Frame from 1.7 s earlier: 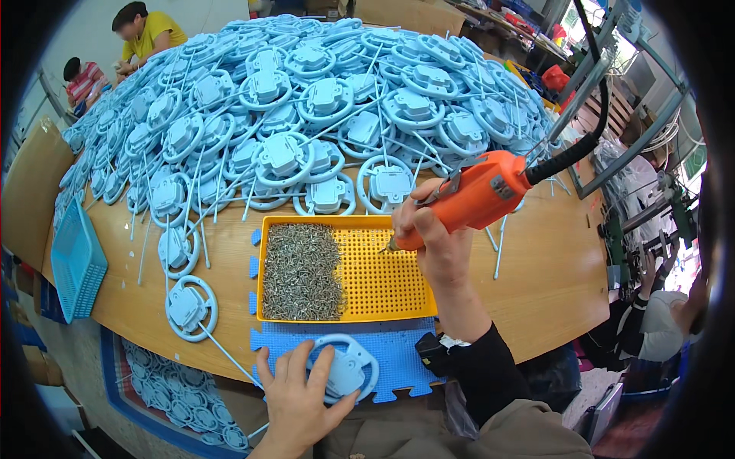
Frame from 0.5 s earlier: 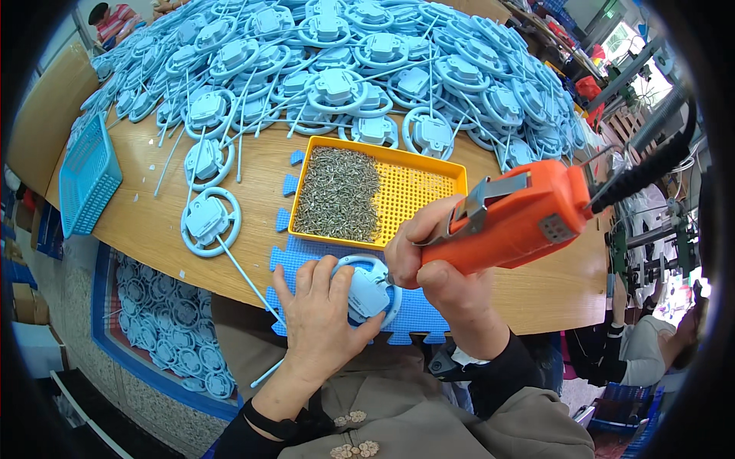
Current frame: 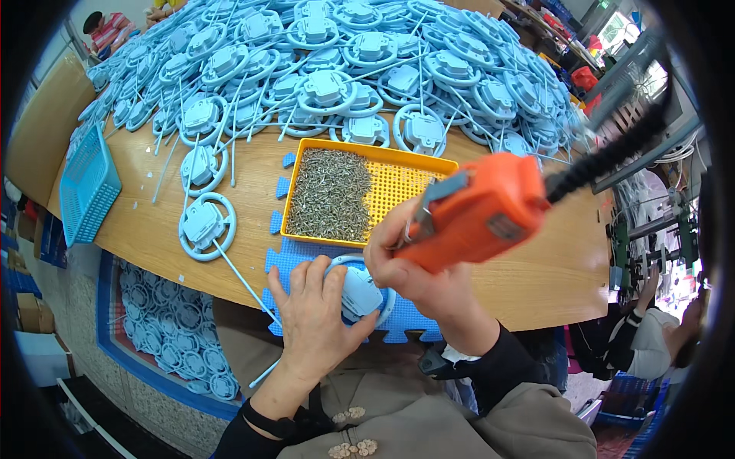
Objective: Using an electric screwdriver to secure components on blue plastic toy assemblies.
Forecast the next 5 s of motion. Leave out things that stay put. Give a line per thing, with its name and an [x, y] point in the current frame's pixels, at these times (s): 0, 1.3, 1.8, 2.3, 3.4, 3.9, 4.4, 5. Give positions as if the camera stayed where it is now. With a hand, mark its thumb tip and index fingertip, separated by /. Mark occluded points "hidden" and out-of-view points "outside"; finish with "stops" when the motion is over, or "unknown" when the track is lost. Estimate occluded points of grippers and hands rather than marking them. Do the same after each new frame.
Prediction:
orange electric screwdriver: [477, 215] [507, 136] [505, 138] [526, 216] [564, 182] [516, 150] [515, 148] [552, 153]
blue toy steering wheel with rod: [207, 226] [216, 258] [362, 293] [369, 292] [240, 331] hidden hidden hidden
blue toy steering wheel with rod: [203, 168] [203, 168] [203, 168] [203, 168] [203, 168] [209, 199] [298, 282] [357, 279]
left hand: [370, 314]/[343, 274] [232, 293]/[198, 228] [352, 343]/[376, 291] [380, 318]/[356, 267] [251, 353]/[221, 308] [203, 220]/[194, 182] [294, 312]/[264, 281] [360, 314]/[346, 267]
right hand: [371, 274]/[383, 239] [463, 129]/[463, 132] [460, 131]/[464, 132] [494, 265]/[456, 210] [518, 202]/[505, 173] [470, 142]/[476, 136] [475, 138]/[476, 137] [512, 150]/[507, 131]

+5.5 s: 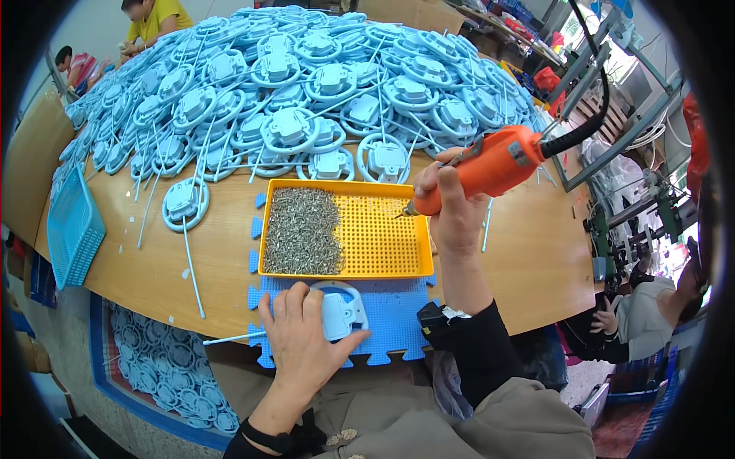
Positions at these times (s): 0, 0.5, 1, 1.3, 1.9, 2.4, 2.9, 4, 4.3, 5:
orange electric screwdriver: [485, 169] [468, 161] [497, 157] [490, 197] [466, 269] [462, 264] [456, 268] [448, 208] [476, 197] [492, 179]
left hand: [356, 333]/[320, 295] [352, 338]/[321, 293] [362, 343]/[322, 294] [351, 294]/[331, 267] [364, 329]/[341, 291] [358, 331]/[329, 292] [357, 333]/[331, 295] [219, 373]/[175, 338] [208, 267]/[174, 229] [198, 230]/[178, 199]
right hand: [442, 168]/[444, 157] [427, 159]/[434, 155] [450, 154]/[458, 141] [481, 220]/[433, 185] [447, 311]/[409, 257] [432, 313]/[392, 259] [425, 319]/[390, 266] [431, 245]/[412, 180] [458, 222]/[452, 166] [458, 184]/[446, 168]

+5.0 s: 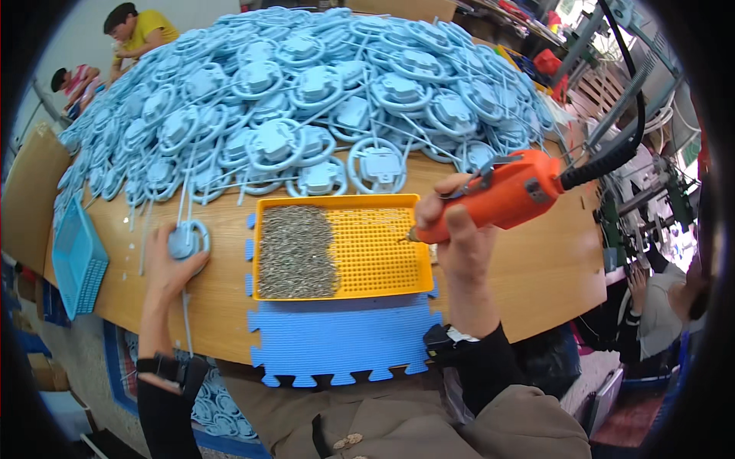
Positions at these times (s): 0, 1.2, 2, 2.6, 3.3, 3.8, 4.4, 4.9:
orange electric screwdriver: [496, 196] [539, 202] [439, 292] [504, 206] [493, 165] [489, 163] [509, 229] [455, 300]
blue toy steering wheel with rod: [187, 242] [340, 336] [340, 332] [263, 324] [189, 309] stops
blue toy steering wheel with rod: [276, 143] [276, 143] [276, 143] [276, 143] [277, 329] [338, 341] [350, 333] [346, 342]
left hand: [197, 254]/[174, 225] [351, 358]/[324, 320] [355, 351]/[324, 316] [293, 201]/[276, 148] [273, 371]/[281, 320] [331, 385]/[346, 351] [356, 355]/[332, 312] [340, 342]/[334, 341]
right hand: [456, 207]/[445, 184] [501, 228]/[479, 189] [353, 366]/[353, 309] [476, 218]/[462, 187] [453, 170]/[450, 154] [452, 165]/[453, 156] [511, 272]/[445, 213] [436, 375]/[368, 298]

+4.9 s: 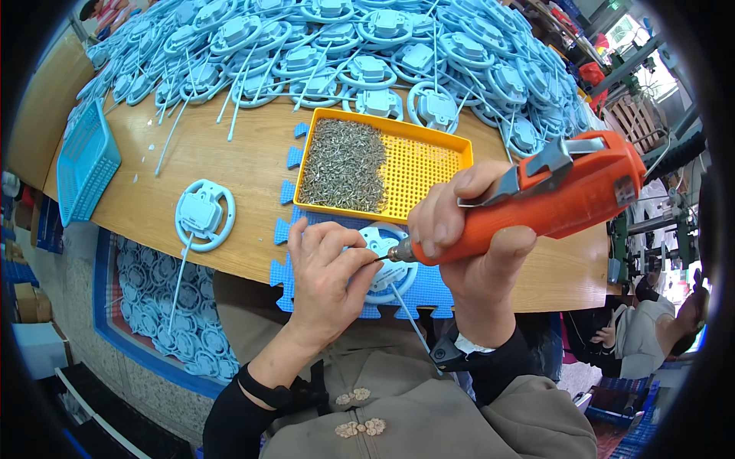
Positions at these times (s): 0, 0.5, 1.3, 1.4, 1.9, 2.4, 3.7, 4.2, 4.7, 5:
orange electric screwdriver: [534, 197] [520, 187] [420, 149] [427, 145] [466, 142] [428, 135] [423, 131] [423, 131] [477, 155] [505, 206]
blue toy steering wheel with rod: [204, 213] [204, 213] [204, 213] [204, 213] [185, 220] hidden hidden hidden hidden hidden
blue toy steering wheel with rod: [382, 263] [382, 261] [376, 267] [375, 270] [214, 246] [159, 306] hidden hidden hidden hidden
blue toy steering wheel with rod: hidden hidden hidden hidden hidden hidden hidden hidden [356, 46] [319, 79]
small white wrapped block: [478, 198] [478, 198] [478, 198] [478, 198] [478, 198] [478, 198] [499, 240] hidden hidden hidden
left hand: [373, 265]/[370, 260] [388, 284]/[368, 234] [383, 284]/[366, 243] [372, 284]/[359, 243] [204, 268]/[197, 226] [159, 325]/[144, 291] [237, 301]/[235, 279] [237, 302]/[234, 278] [220, 183]/[224, 161] [345, 86]/[345, 54]
right hand: [543, 243]/[457, 180] [495, 240]/[429, 175] [361, 213]/[373, 173] [378, 219]/[382, 172] [445, 199]/[452, 136] [419, 221]/[434, 136] [514, 255]/[499, 219] unknown

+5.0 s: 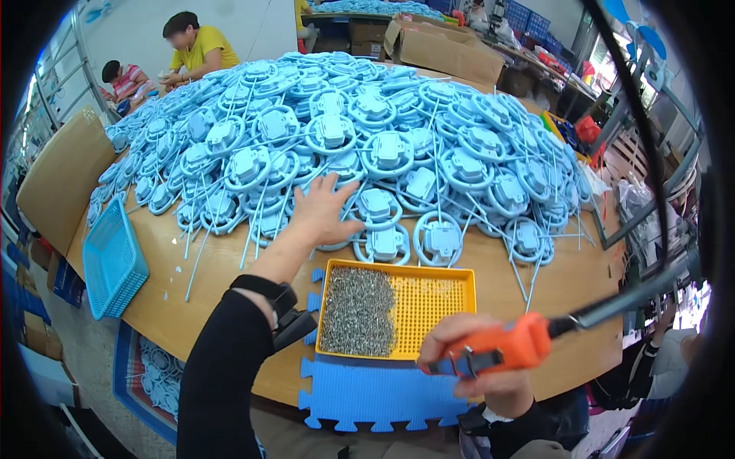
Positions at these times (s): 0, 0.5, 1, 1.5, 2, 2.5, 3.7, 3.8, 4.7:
orange electric screwdriver: [494, 348] [540, 325] [542, 284] [522, 254] [525, 247] [523, 248] [507, 345] [498, 336] [537, 262]
blue toy steering wheel with rod: [376, 209] [376, 209] [312, 258] [281, 322] [276, 347] [386, 385] [388, 383] [383, 382] hidden
blue toy steering wheel with rod: [331, 229] [275, 253] [271, 265] stops
left hand: [356, 220]/[354, 185] [289, 246]/[288, 236] [235, 316]/[234, 309] [259, 366]/[245, 321] [274, 369]/[254, 332] [384, 408]/[375, 369] [397, 398]/[381, 365] [393, 398]/[377, 365] [280, 237]/[274, 228]
right hand: [453, 397]/[432, 328] [529, 380]/[485, 319] [496, 334]/[506, 264] [474, 278]/[482, 248] [491, 257]/[489, 248] [492, 258]/[488, 250] [424, 408]/[427, 363] [414, 401]/[419, 359] [507, 273]/[500, 257]

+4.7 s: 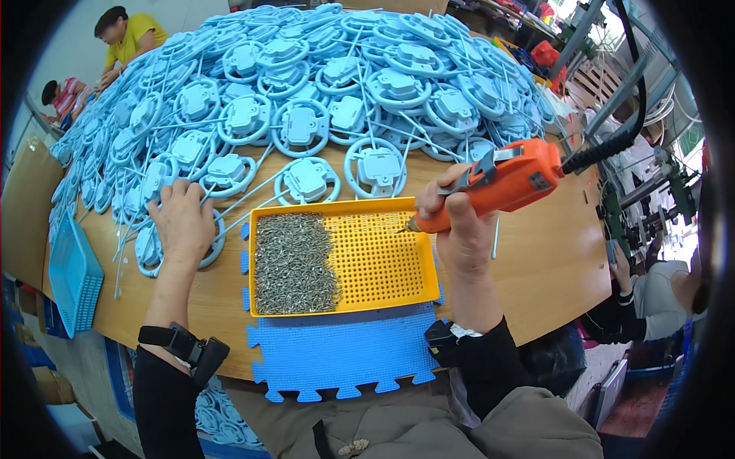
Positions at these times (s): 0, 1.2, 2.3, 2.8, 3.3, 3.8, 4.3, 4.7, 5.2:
orange electric screwdriver: [496, 184] [528, 208] [401, 332] [492, 202] [485, 176] [480, 177] [469, 322] [432, 351] [425, 337]
blue toy steering wheel with rod: [227, 174] [320, 353] [313, 356] hidden hidden hidden hidden hidden hidden
blue toy steering wheel with rod: [158, 179] [158, 179] [158, 179] [158, 179] [161, 193] [280, 369] [332, 350] stops
left hand: [206, 205]/[199, 197] [340, 371]/[310, 335] [336, 371]/[302, 337] [181, 260]/[157, 221] [166, 206]/[151, 173] [301, 388]/[268, 350] [344, 367]/[320, 329] [349, 366]/[320, 333] [350, 363]/[321, 329]
right hand: [453, 197]/[445, 180] [509, 213]/[484, 185] [332, 391]/[330, 332] [435, 210]/[441, 195] [437, 189]/[433, 178] [438, 183]/[434, 177] [461, 373]/[405, 299] [365, 400]/[352, 330] [337, 393]/[345, 333]

